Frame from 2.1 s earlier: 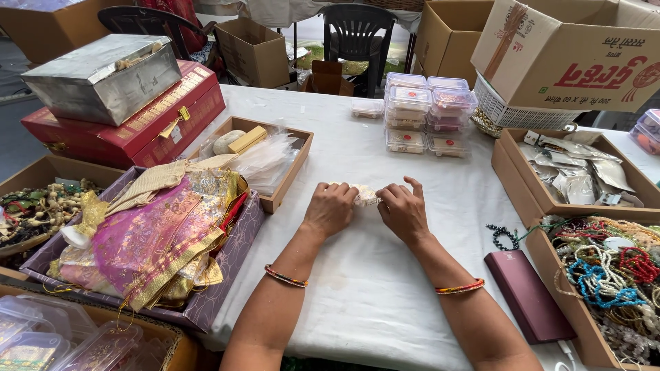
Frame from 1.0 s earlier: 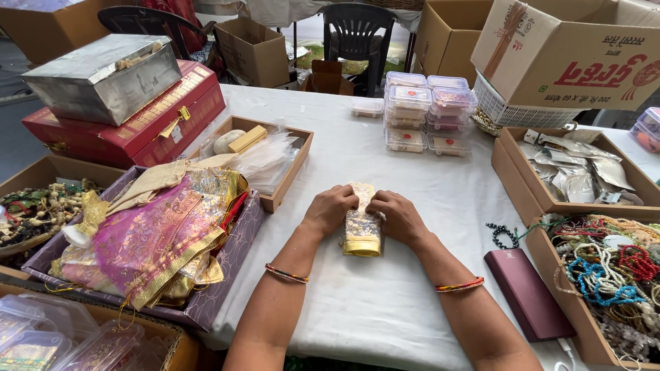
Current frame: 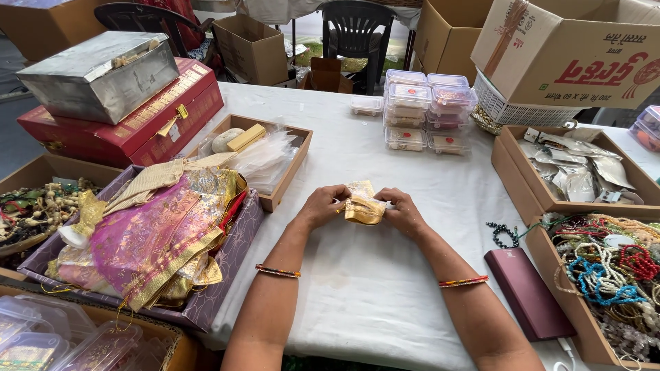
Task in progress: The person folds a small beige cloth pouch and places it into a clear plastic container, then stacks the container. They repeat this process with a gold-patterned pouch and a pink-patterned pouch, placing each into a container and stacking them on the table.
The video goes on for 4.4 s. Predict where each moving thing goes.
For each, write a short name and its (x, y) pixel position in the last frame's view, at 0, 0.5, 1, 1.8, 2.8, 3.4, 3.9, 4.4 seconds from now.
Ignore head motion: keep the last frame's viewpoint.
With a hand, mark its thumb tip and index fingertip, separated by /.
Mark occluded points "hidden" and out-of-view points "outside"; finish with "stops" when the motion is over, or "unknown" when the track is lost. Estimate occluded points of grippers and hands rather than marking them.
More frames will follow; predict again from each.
beige and gold patterned cloth pouch: (363, 204) (366, 210) (367, 212) (369, 193) (362, 192) stops
left hand: (348, 203)/(349, 199) (351, 214)/(351, 207) (351, 213)/(349, 208) (355, 201)/(350, 204) (354, 191)/(351, 192) (356, 186)/(347, 194) (359, 189)/(352, 191) (361, 193)/(354, 191)
right hand: (373, 211)/(370, 202) (369, 220)/(368, 207) (367, 222)/(367, 208) (372, 199)/(370, 187) (374, 189)/(386, 173) (384, 183)/(393, 180) (373, 192)/(369, 180) (360, 203)/(364, 185)

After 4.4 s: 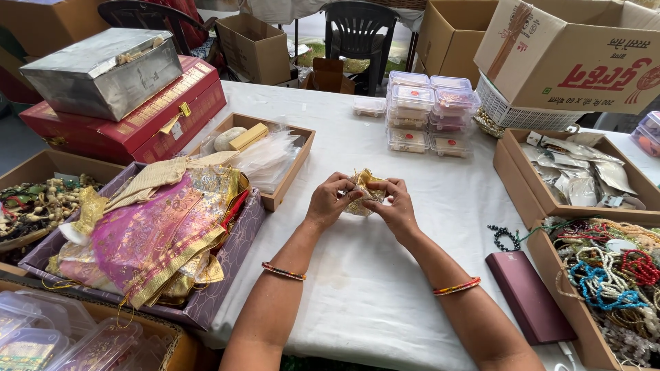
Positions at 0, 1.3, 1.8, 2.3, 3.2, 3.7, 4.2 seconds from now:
left hand: (363, 193)/(356, 192) (368, 203)/(357, 189) (358, 189)/(354, 191) (359, 190)/(359, 188) (350, 181)/(347, 172) (348, 180)/(347, 167) (357, 182)/(363, 195)
right hand: (362, 204)/(367, 185) (362, 206)/(361, 199) (365, 198)/(370, 184) (361, 203)/(365, 185) (363, 202)/(376, 179) (368, 195)/(367, 188) (374, 198)/(367, 192)

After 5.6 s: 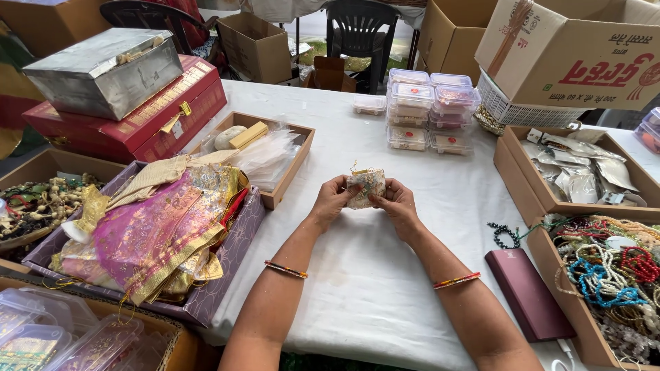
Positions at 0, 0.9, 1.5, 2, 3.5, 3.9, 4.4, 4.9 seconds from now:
beige and gold patterned cloth pouch: (365, 189) (364, 193) (363, 196) (360, 192) (371, 200) (368, 196) (364, 199) (368, 181)
left hand: (361, 185)/(360, 184) (357, 192)/(361, 184) (353, 187)/(360, 186) (351, 181)/(353, 184) (362, 186)/(362, 188) (359, 187)/(361, 187) (359, 186)/(358, 188) (355, 177)/(351, 162)
right hand: (371, 195)/(372, 184) (368, 206)/(371, 185) (364, 209)/(367, 192) (356, 217)/(358, 199) (369, 200)/(386, 169) (378, 194)/(383, 171) (378, 191)/(375, 190) (381, 188)/(380, 181)

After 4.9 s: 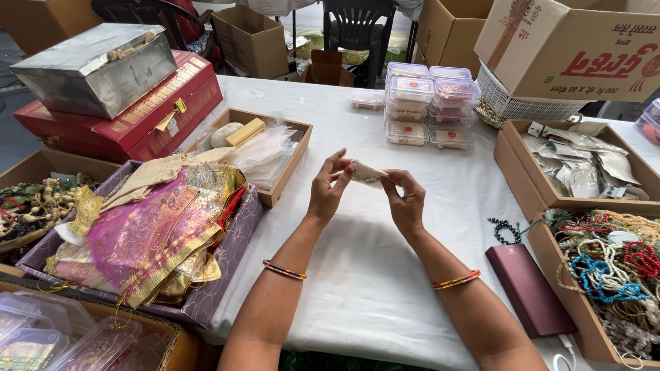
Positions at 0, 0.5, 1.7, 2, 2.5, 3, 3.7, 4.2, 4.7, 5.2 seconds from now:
beige and gold patterned cloth pouch: (366, 174) (363, 185) stops
left hand: (353, 171)/(349, 155) (355, 177)/(345, 163) (186, 200)/(164, 198) outside/(79, 330) (6, 344)/outside outside outside outside outside (110, 369)/(111, 352)

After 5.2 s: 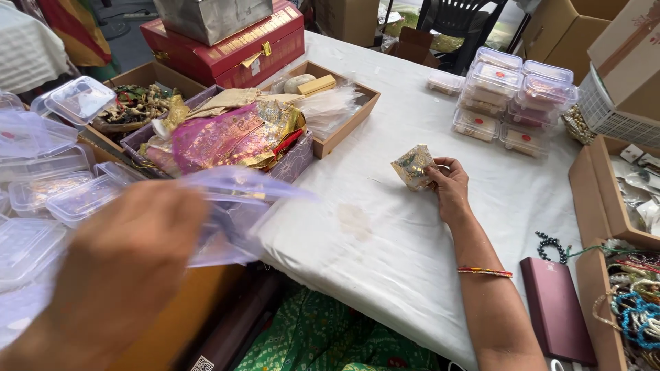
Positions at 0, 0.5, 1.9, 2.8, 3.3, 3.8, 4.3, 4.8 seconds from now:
beige and gold patterned cloth pouch: (414, 168) (458, 162) (422, 162) (411, 174) (407, 176) (408, 176) (402, 174) (403, 174)
clear plastic container with hinged lid: (235, 214) (432, 152) (413, 160) stops
left hand: (185, 219)/(188, 207) (405, 143)/(414, 136) (415, 192)/(405, 141) (412, 193)/(411, 166) (414, 194)/(408, 174) (413, 193)/(405, 172) (413, 191)/(408, 172) (413, 190)/(412, 169)
right hand: (428, 166)/(434, 161) (466, 165)/(477, 163) (437, 161)/(441, 153) (427, 169)/(425, 164) (422, 172)/(426, 176) (420, 172)/(424, 182) (409, 178)/(416, 180) (413, 180)/(417, 181)

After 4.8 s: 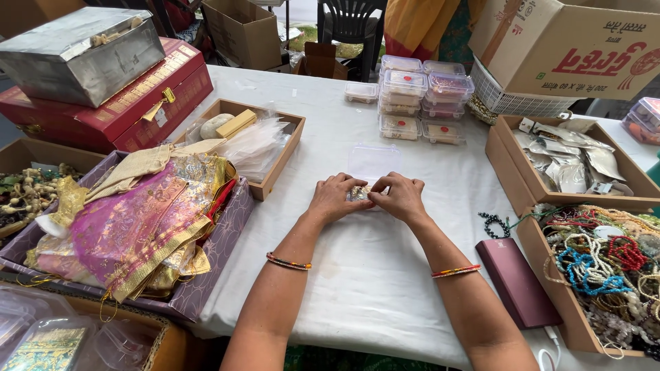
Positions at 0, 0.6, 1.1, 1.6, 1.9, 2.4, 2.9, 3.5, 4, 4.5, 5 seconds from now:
beige and gold patterned cloth pouch: (359, 193) (355, 192) (363, 192) (364, 192) (368, 194) (367, 203) (366, 194) (363, 184) (362, 185) (362, 184) (358, 181)
clear plastic container with hinged lid: (370, 181) (369, 179) (369, 182) (369, 183) (370, 185) (369, 196) (366, 192) (363, 185) (362, 186) stops
left hand: (374, 207)/(366, 186) (372, 205)/(361, 190) (374, 206)/(361, 189) (373, 203)/(357, 189) (368, 197)/(352, 176) (366, 218)/(354, 163) (362, 210)/(352, 182) (362, 191)/(355, 173) (360, 193)/(355, 175) (362, 194)/(357, 175) (358, 189)/(353, 169)
right hand: (371, 197)/(374, 196) (369, 186)/(365, 193) (375, 187)/(379, 189) (377, 184)/(385, 190) (376, 186)/(406, 152) (416, 160)/(392, 173) (389, 170)/(382, 176) (370, 191)/(378, 158) (369, 196)/(372, 166) (368, 193)/(376, 164) (363, 192)/(368, 164)

